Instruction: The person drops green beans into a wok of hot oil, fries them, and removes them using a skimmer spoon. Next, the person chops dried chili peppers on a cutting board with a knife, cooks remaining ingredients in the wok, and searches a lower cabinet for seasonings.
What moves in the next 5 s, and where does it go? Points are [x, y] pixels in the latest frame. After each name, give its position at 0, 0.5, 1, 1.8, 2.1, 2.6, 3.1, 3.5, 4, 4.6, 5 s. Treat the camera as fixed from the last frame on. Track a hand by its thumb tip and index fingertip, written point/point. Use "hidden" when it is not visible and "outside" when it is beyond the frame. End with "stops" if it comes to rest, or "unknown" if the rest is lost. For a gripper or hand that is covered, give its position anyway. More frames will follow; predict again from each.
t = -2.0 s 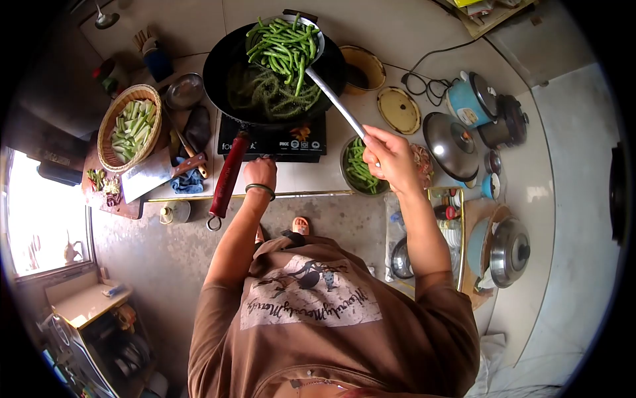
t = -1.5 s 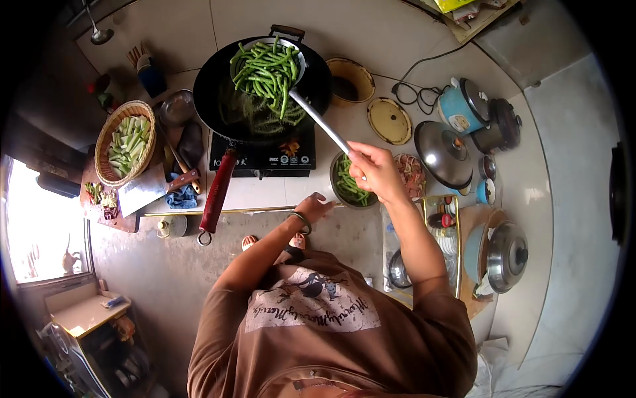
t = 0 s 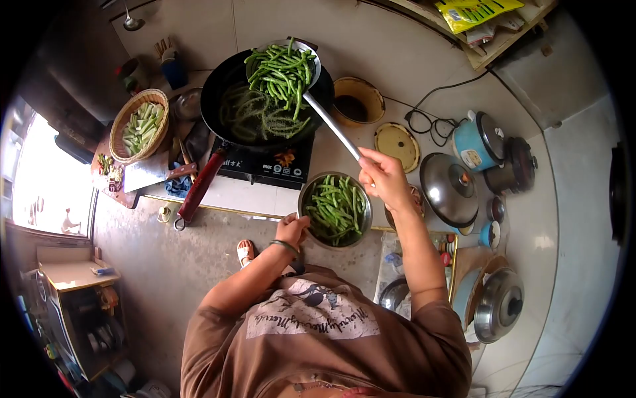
metal skimmer spoon: [285, 70] [280, 62] [236, 24] [252, 20] [264, 14] [238, 45] [246, 44] [270, 12] [319, 9] [314, 54] [284, 70]
metal bowl of green beans: [335, 210] [190, 162] [213, 84] [228, 68] [231, 59] [237, 65] [248, 68] [241, 61] [293, 119] [344, 192] [339, 190]
large scoop of green beans: [281, 74] [276, 66] [233, 31] [241, 48] [240, 51] hidden hidden hidden hidden hidden hidden
left hand: [308, 220]/[305, 222] [156, 185]/[157, 181] [197, 97]/[197, 106] [213, 80]/[214, 85] [211, 78]/[210, 84] [215, 72]/[211, 80] [221, 75]/[217, 83] [213, 77]/[208, 82] [255, 134]/[253, 136] [322, 197]/[319, 202] [310, 213]/[311, 218]
right hand: [361, 161]/[354, 150] [366, 147]/[357, 137] [328, 153]/[325, 136] [324, 154]/[329, 136] [331, 147]/[335, 127] [348, 153]/[341, 131] [380, 138]/[373, 114] [384, 138]/[385, 118] [430, 161]/[423, 142] [393, 138]/[394, 126] [375, 121]/[374, 110]

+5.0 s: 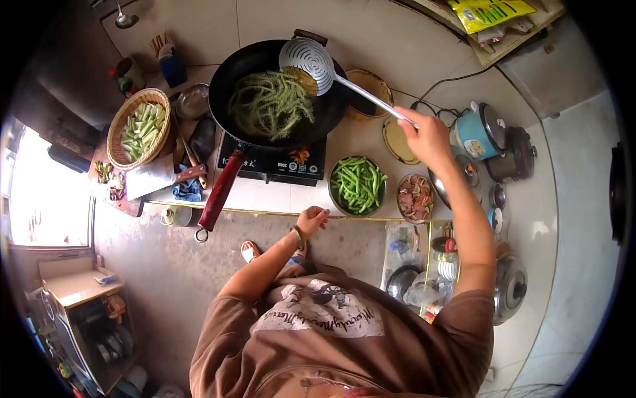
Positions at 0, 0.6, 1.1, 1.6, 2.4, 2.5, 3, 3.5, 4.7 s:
metal skimmer spoon: [306, 67] [261, 116] [252, 85] [278, 78] [272, 72] [278, 70] [264, 79] [309, 55] [253, 104]
small scoop of green beans: [271, 104] [218, 109] [251, 81] [279, 77] [270, 73] [276, 69] [265, 79] [310, 55] [253, 104]
left hand: [328, 210]/[328, 214] [236, 233]/[242, 237] [230, 230]/[236, 233] [239, 228]/[245, 231] [246, 228]/[252, 233] stops
right hand: [400, 121]/[399, 110] [383, 146]/[371, 146] [346, 149]/[336, 147] [362, 143]/[355, 136] [369, 149]/[365, 141] [372, 145]/[371, 136] [360, 159]/[351, 157] [392, 129]/[391, 119] [367, 148]/[358, 146]

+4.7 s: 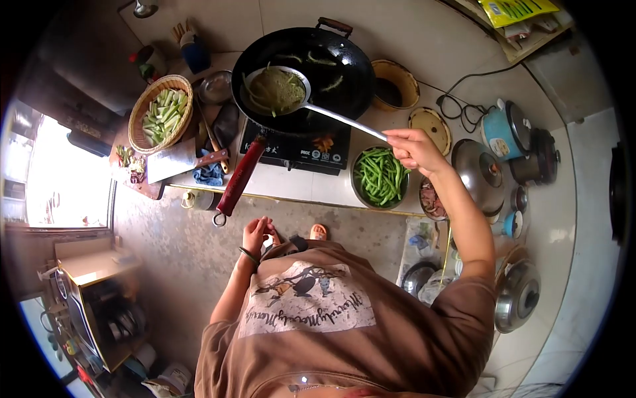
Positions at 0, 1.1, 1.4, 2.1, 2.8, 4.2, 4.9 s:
metal skimmer spoon: [276, 91] [332, 71] [325, 75] [277, 82] [321, 68] [344, 73] [322, 61]
small scoop of green beans: [275, 91] [333, 71] [325, 75] [277, 82] [318, 69] [344, 73] [320, 61]
left hand: [265, 217]/[270, 221] [270, 213]/[275, 217] [270, 213]/[275, 217] [259, 219]/[265, 222] [224, 172]/[222, 164] [393, 196]/[394, 207] [378, 218]/[374, 218]
right hand: [391, 139]/[382, 137] [407, 152]/[399, 146] [405, 147]/[400, 139] [375, 155]/[369, 147] [399, 167]/[392, 159] [398, 111]/[397, 118] [364, 192]/[355, 197]

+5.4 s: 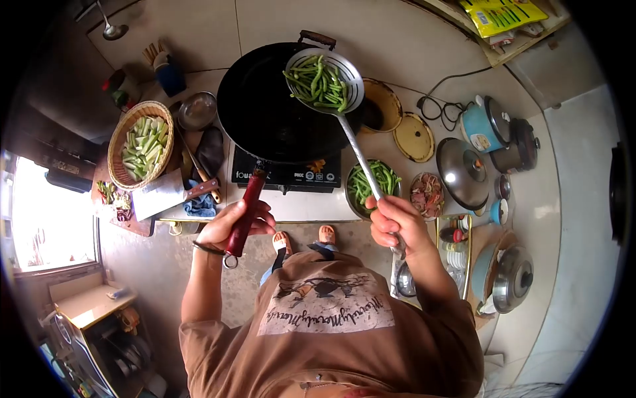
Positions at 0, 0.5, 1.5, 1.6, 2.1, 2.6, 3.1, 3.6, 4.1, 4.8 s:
metal skimmer spoon: [324, 82] [322, 80] [393, 81] [406, 81] [439, 89] [441, 90] [441, 91] [444, 94] stops
black wok with red handle: [286, 103] [293, 103] [312, 87] [320, 89] [356, 98] [374, 102] [378, 105] [379, 105] [383, 104] [392, 103]
small scoop of green beans: [318, 84] [314, 80] [387, 82] [401, 82] [437, 90] [440, 91] [441, 92] [443, 96] stops
left hand: [241, 199]/[268, 207] [276, 192]/[271, 201] [348, 196]/[347, 191] [364, 196]/[362, 191] [415, 189]/[411, 189] [425, 184]/[420, 186] [424, 185]/[420, 185] [423, 185]/[420, 184] [427, 183]/[424, 182] [434, 181]/[429, 180]
right hand: [385, 203]/[371, 208] [349, 221]/[340, 224] [399, 197]/[392, 207] [416, 193]/[409, 204] [451, 185]/[448, 191] [454, 178]/[450, 182] stops

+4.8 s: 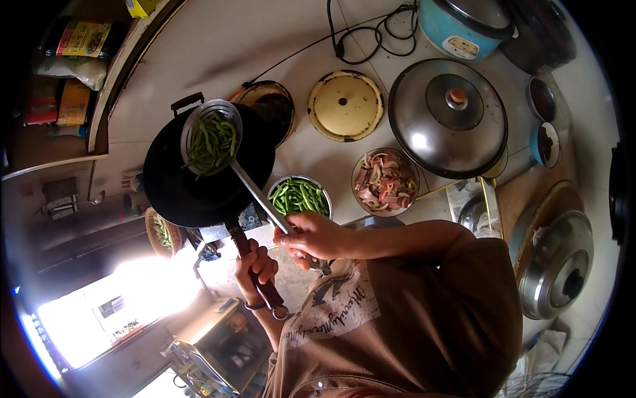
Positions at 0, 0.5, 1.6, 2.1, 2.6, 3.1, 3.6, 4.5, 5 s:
metal skimmer spoon: [212, 137] [216, 133] [218, 128] [220, 126] [219, 128] [210, 117] [196, 145] [211, 131] [220, 131]
black wok with red handle: [209, 165] [209, 162] [202, 148] [203, 148] [203, 148] [203, 158] [198, 172] [193, 168] [200, 158]
small scoop of green beans: [211, 142] [214, 138] [217, 132] [219, 130] [219, 133] [211, 122] [196, 150] [210, 139] [219, 136]
left hand: [251, 253]/[254, 248] [247, 252]/[251, 247] [240, 247]/[243, 242] [241, 245]/[245, 241] [242, 246]/[244, 241] [232, 249]/[237, 243] [235, 254]/[238, 251] [242, 254]/[245, 251] [244, 250]/[247, 248]
right hand: [276, 239]/[282, 243] [280, 238]/[285, 241] [279, 238]/[288, 246] [280, 237]/[289, 245] [280, 241]/[290, 247] [281, 224]/[285, 230] [273, 233]/[279, 239] [277, 228]/[280, 234] [278, 231]/[283, 237]

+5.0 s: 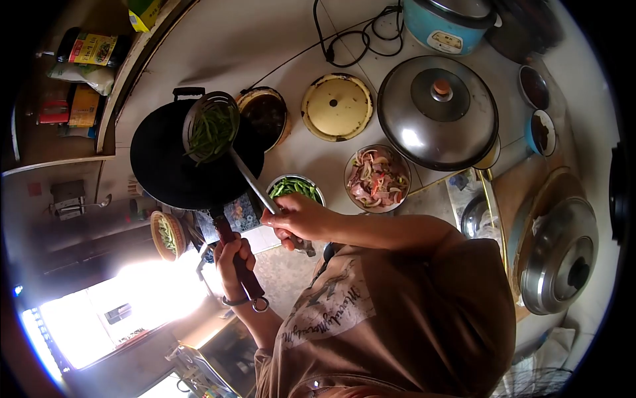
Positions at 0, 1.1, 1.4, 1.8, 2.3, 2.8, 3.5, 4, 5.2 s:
metal skimmer spoon: [212, 127] [211, 122] [206, 123] [205, 124] [206, 125] [209, 126] [224, 129] [224, 137] [201, 138]
black wok with red handle: [197, 154] [200, 161] [202, 160] [203, 160] [202, 163] [202, 165] [166, 216] [174, 214] [179, 207]
small scoop of green beans: [211, 132] [209, 127] [206, 127] [205, 129] [206, 129] [207, 130] [224, 134] [223, 142] [201, 143]
left hand: [235, 240]/[239, 238] [215, 246]/[222, 241] stops
right hand: [264, 218]/[269, 224] [263, 219]/[269, 226] [259, 222]/[266, 229] [257, 224]/[264, 231] [256, 222]/[264, 231] [258, 214]/[263, 221] [287, 184]/[291, 188] [289, 188]/[293, 193] [288, 171]/[295, 184]

